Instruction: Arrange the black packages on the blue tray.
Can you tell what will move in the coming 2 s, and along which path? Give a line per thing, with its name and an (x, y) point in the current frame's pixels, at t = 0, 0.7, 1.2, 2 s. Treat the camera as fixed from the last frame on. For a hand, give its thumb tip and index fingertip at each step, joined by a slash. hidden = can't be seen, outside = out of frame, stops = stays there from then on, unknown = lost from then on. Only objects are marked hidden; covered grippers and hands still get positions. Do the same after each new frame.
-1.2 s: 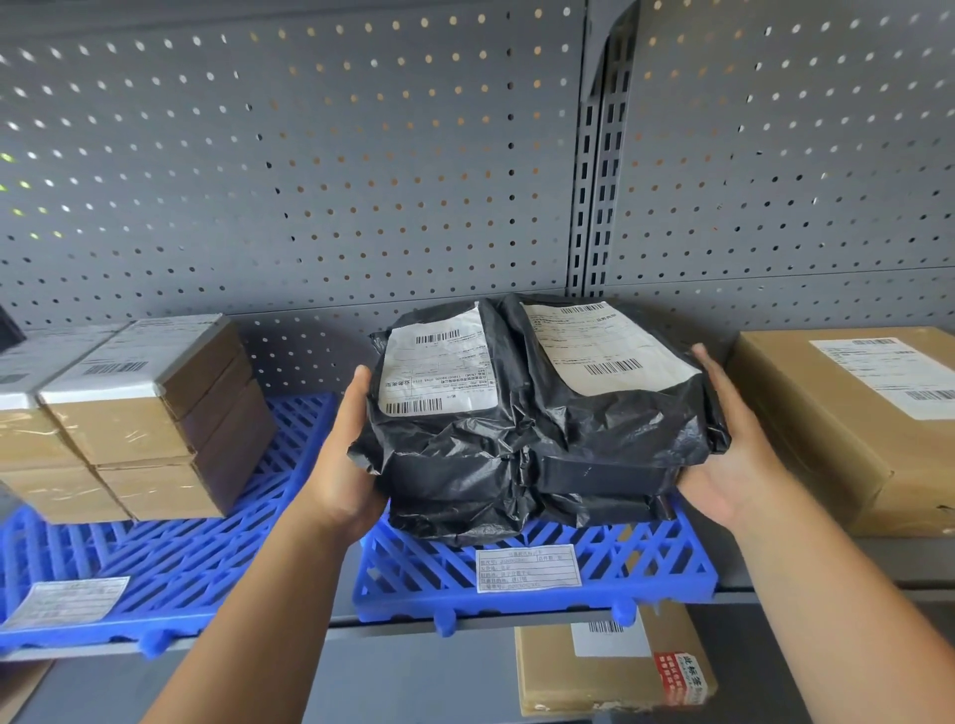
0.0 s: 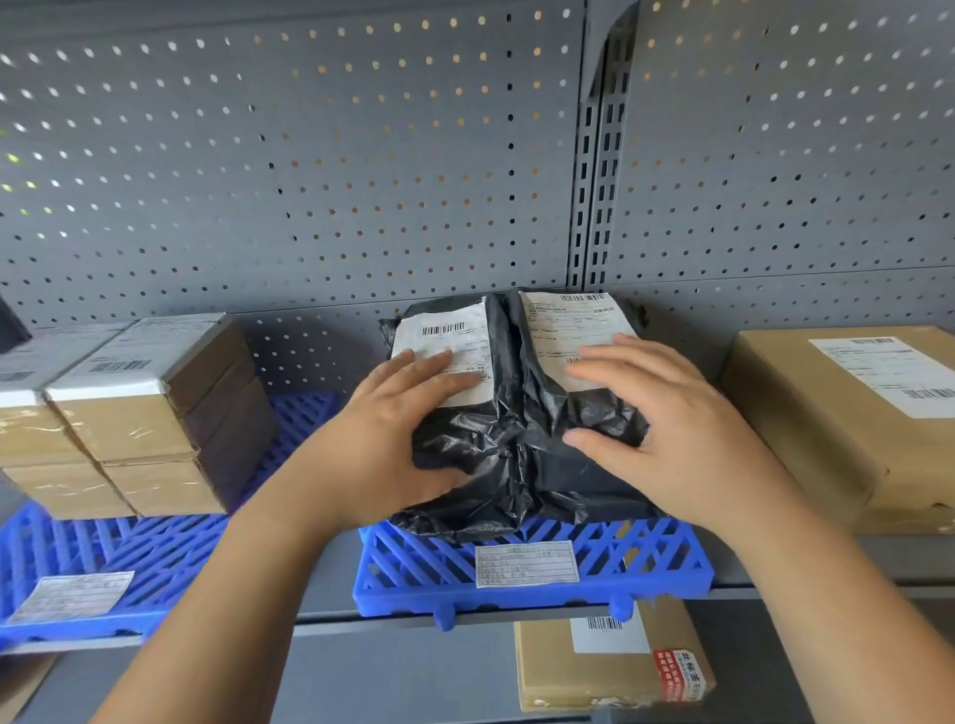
left hand: (468, 482)/(478, 373) (461, 472)/(465, 375) (439, 516)/(380, 377) (435, 503)/(375, 375)
right hand: (572, 432)/(567, 369) (570, 438)/(573, 352) (594, 503)/(659, 366) (594, 492)/(650, 373)

